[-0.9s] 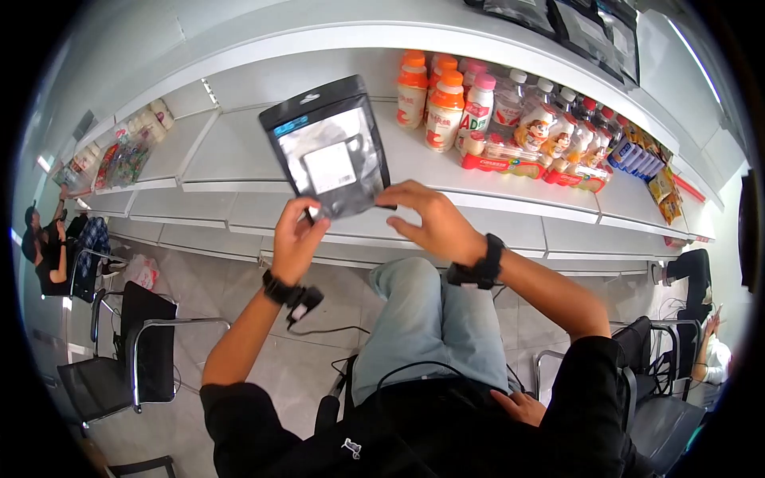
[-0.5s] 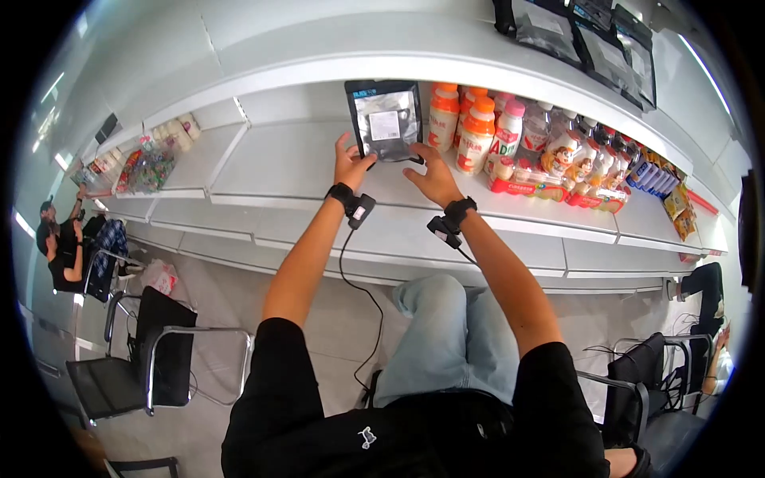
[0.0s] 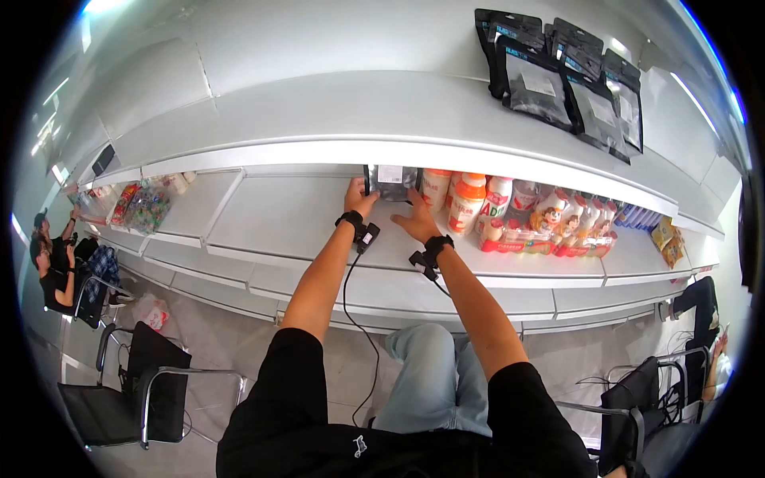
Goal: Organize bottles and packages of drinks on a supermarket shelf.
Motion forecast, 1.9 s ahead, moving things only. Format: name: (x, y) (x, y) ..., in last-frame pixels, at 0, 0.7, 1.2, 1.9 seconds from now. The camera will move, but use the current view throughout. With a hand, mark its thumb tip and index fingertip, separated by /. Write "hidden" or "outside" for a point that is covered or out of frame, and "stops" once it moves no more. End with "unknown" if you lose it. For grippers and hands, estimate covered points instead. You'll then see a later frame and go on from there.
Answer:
left hand: (378, 193)/(367, 181) (378, 185)/(368, 172) (423, 271)/(427, 266) (467, 284)/(474, 279)
right hand: (392, 218)/(410, 189) (487, 239)/(477, 220) (601, 159)/(606, 140) (617, 171)/(622, 144)

